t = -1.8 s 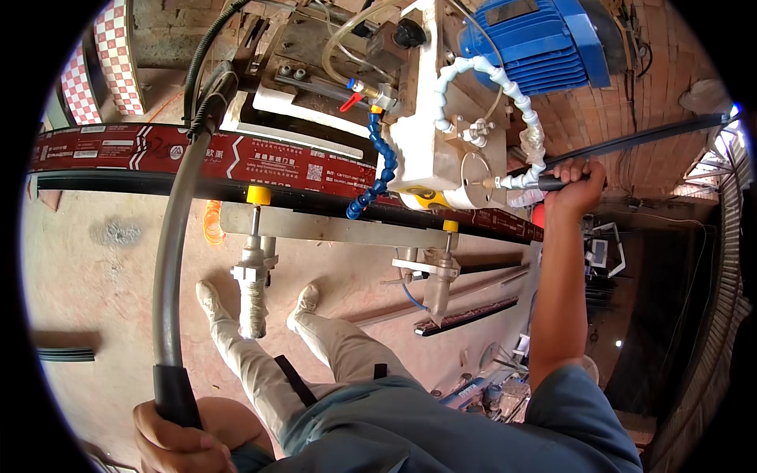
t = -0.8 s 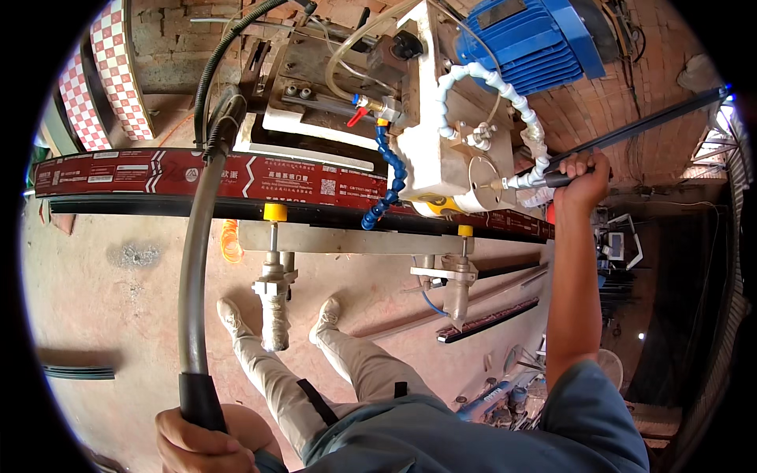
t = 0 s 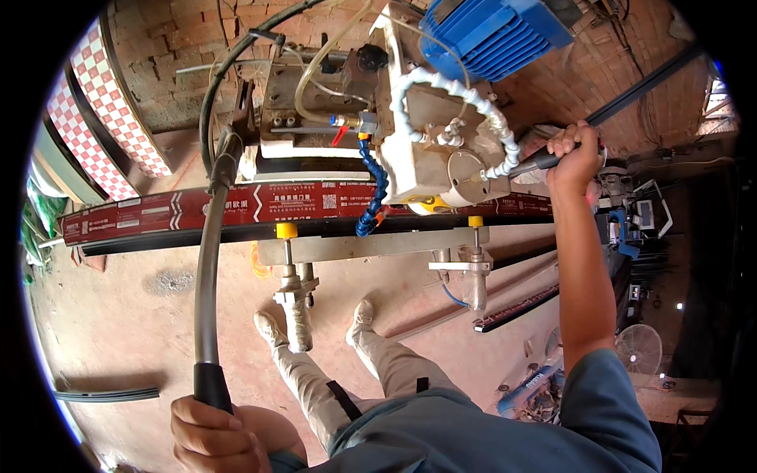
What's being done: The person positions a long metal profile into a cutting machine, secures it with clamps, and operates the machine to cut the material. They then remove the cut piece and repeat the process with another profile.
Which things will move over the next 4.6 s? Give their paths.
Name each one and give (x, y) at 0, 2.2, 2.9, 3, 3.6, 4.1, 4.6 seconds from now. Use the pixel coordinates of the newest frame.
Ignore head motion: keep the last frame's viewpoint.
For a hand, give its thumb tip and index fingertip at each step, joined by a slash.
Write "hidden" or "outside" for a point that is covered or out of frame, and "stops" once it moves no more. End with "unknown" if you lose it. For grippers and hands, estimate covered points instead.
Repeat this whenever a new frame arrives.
long steel lever with black grip: (208, 272) (217, 286) (212, 281) (213, 285) (215, 285) (217, 281) (223, 278)
router head with blue motor: (440, 124) (420, 133) (424, 129) (421, 132) (428, 131) (425, 141) (427, 153)
left hand: outside outside/(271, 466) outside/(273, 470) outside/(270, 467) outside/(270, 467) outside/(269, 466) (289, 466)/(271, 453)

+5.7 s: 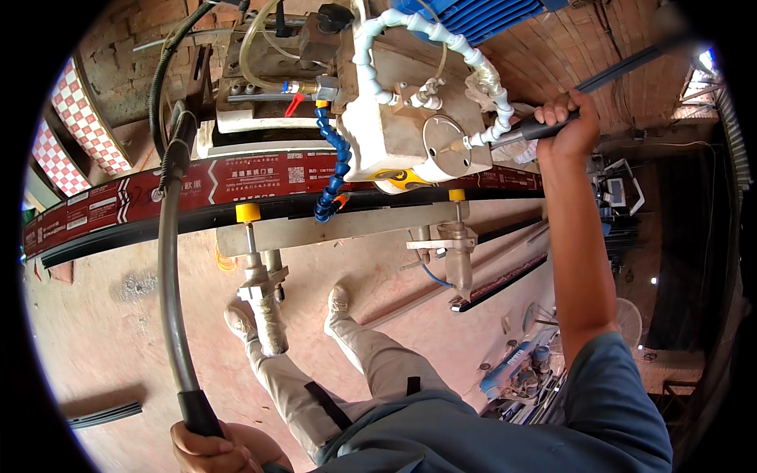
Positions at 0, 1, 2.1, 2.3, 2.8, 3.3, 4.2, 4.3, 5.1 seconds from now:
long steel lever with black grip: (168, 278) (167, 285) (160, 277) (162, 278) (163, 282) (177, 281) (181, 277) (183, 277) (190, 280)
router head with blue motor: (414, 85) (415, 65) (419, 78) (414, 78) (403, 68) (400, 87) (394, 92) (395, 94) (382, 99)
left hand: outside outside outside outside outside outside (270, 461)/(261, 464) stops
right hand: (572, 90)/(574, 109) (586, 89)/(568, 102) (598, 96)/(575, 112) (596, 94)/(574, 110) (594, 86)/(572, 102) (595, 90)/(574, 106) (589, 89)/(575, 108) (585, 88)/(573, 108) (581, 91)/(577, 115)

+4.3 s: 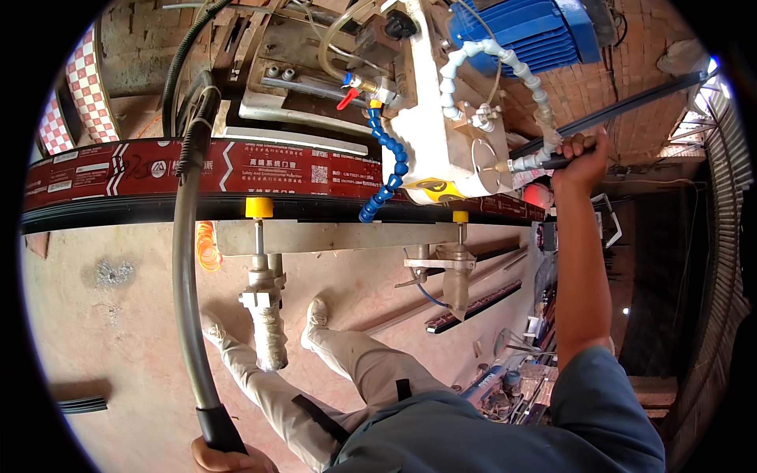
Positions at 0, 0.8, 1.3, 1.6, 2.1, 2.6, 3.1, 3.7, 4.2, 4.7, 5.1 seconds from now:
long steel lever with black grip: (184, 272) (183, 276) (187, 278) (184, 274) (181, 274) (179, 271) (178, 276) (178, 277) (118, 278) hidden hidden
short black handle with red button: (564, 158) (570, 164) (570, 158) (567, 153) (567, 156) (566, 156) (566, 161) (564, 157) (562, 155) (580, 153) (603, 142)
router head with blue motor: (468, 109) (469, 118) (464, 114) (464, 111) (469, 114) (470, 116) (467, 114) (462, 108) (454, 107) (471, 95) (502, 88)
right hand: (601, 130)/(588, 146) (599, 132)/(593, 153) (609, 127)/(596, 148) (614, 128)/(591, 145) (614, 131)/(590, 150) (612, 132)/(589, 150) (610, 134)/(590, 151) (612, 133)/(590, 145) (610, 135)/(584, 145) (619, 130)/(585, 137) (616, 109)/(592, 119)

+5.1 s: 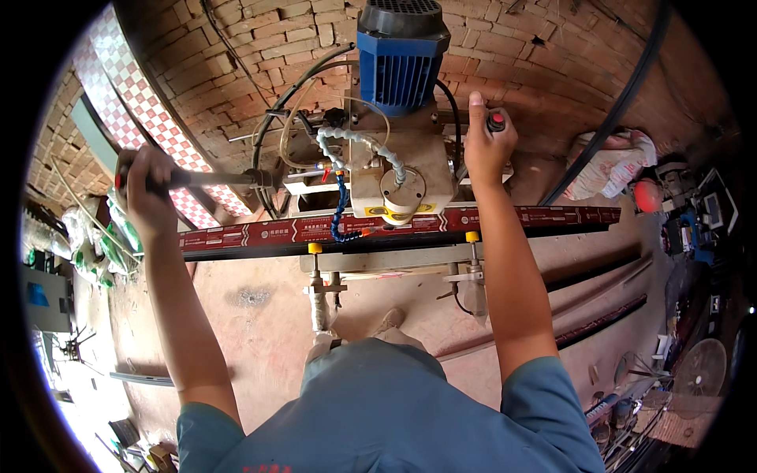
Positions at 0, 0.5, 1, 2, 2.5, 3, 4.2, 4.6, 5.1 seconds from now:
long steel lever with black grip: (195, 179) (205, 134) (262, 125) stops
left hand: (143, 152)/(143, 166) (158, 85)/(166, 81) (232, 175)/(237, 160) (322, 109)/(327, 122) (329, 135)/(325, 146) (332, 123)/(334, 132) (325, 118)/(323, 122) (317, 110)/(315, 120) (320, 120)/(322, 131)
right hand: (475, 99)/(475, 120) (480, 97)/(480, 118) (356, 79)/(365, 84) (352, 130)/(340, 114) (345, 122)/(331, 105) (342, 117)/(329, 92) (338, 125)/(330, 112) (346, 123)/(335, 111) (345, 124)/(331, 103)

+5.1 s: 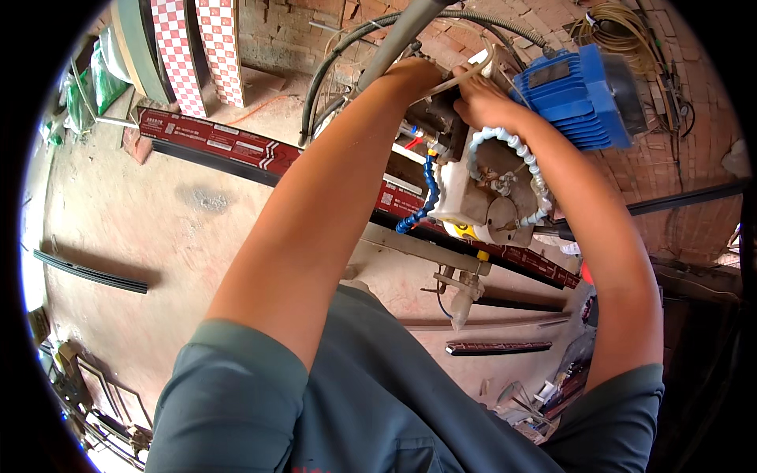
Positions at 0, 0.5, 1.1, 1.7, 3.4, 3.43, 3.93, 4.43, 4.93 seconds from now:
long steel lever with black grip: (396, 40) (396, 40) (396, 40) outside (435, 123) (432, 124) (408, 133) (417, 117) (411, 136)
short black handle with red button: hidden hidden (592, 236) (581, 227) stops
router head with blue motor: (499, 166) (499, 166) (499, 166) (516, 177) (522, 180) (521, 180) (523, 184) (523, 182) (518, 179)
left hand: (439, 81)/(426, 89) (439, 68)/(418, 85) (363, 84)/(387, 102) unknown
right hand: (459, 103)/(456, 71) (453, 104)/(452, 75) (641, 201)/(628, 162) (597, 199)/(590, 213) (590, 203)/(582, 213) (590, 203)/(583, 214) (591, 201)/(582, 211) stops

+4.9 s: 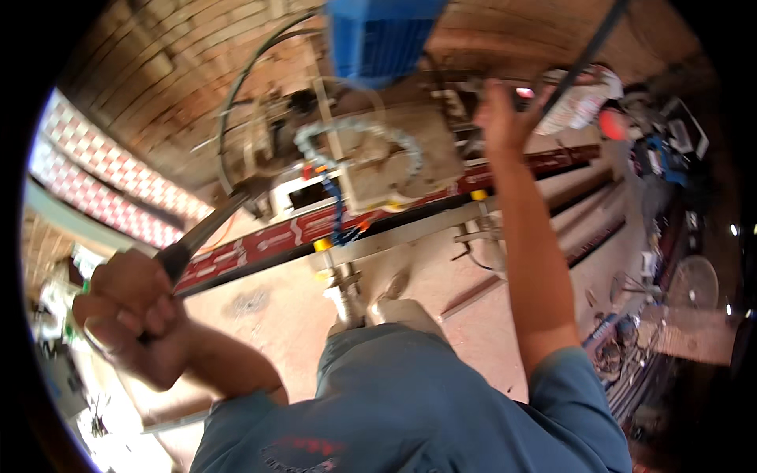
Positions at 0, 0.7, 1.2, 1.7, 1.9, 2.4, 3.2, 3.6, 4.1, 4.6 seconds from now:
long steel lever with black grip: (192, 240) (214, 239) (218, 252) (218, 248) (218, 252) (246, 283) (257, 286) (251, 287) (262, 299) (269, 303)
short black handle with red button: (506, 106) (490, 108) (485, 105) (480, 105) (481, 102) (494, 107) (490, 121) (489, 123) (480, 130) (475, 127)
router head with blue motor: (390, 128) (410, 139) (422, 138) (426, 133) (424, 135) (393, 171) (372, 163) (358, 160) (340, 179) (344, 184)
left hand: (90, 327)/(129, 331) (126, 330)/(155, 344) (155, 355)/(182, 361) (152, 353)/(178, 369) (155, 355)/(180, 368) (235, 393)/(245, 390) (283, 406)/(278, 397) (289, 405)/(281, 398) (315, 401)/(304, 400) (320, 407)/(307, 399)
right hand: (494, 78)/(494, 92) (474, 86)/(476, 106) (468, 86)/(470, 106) (464, 89)/(467, 108) (465, 84)/(465, 102) (478, 88)/(479, 104) (477, 94)/(480, 103) (481, 95)/(483, 102) (480, 90)/(481, 101) (472, 91)/(481, 109)

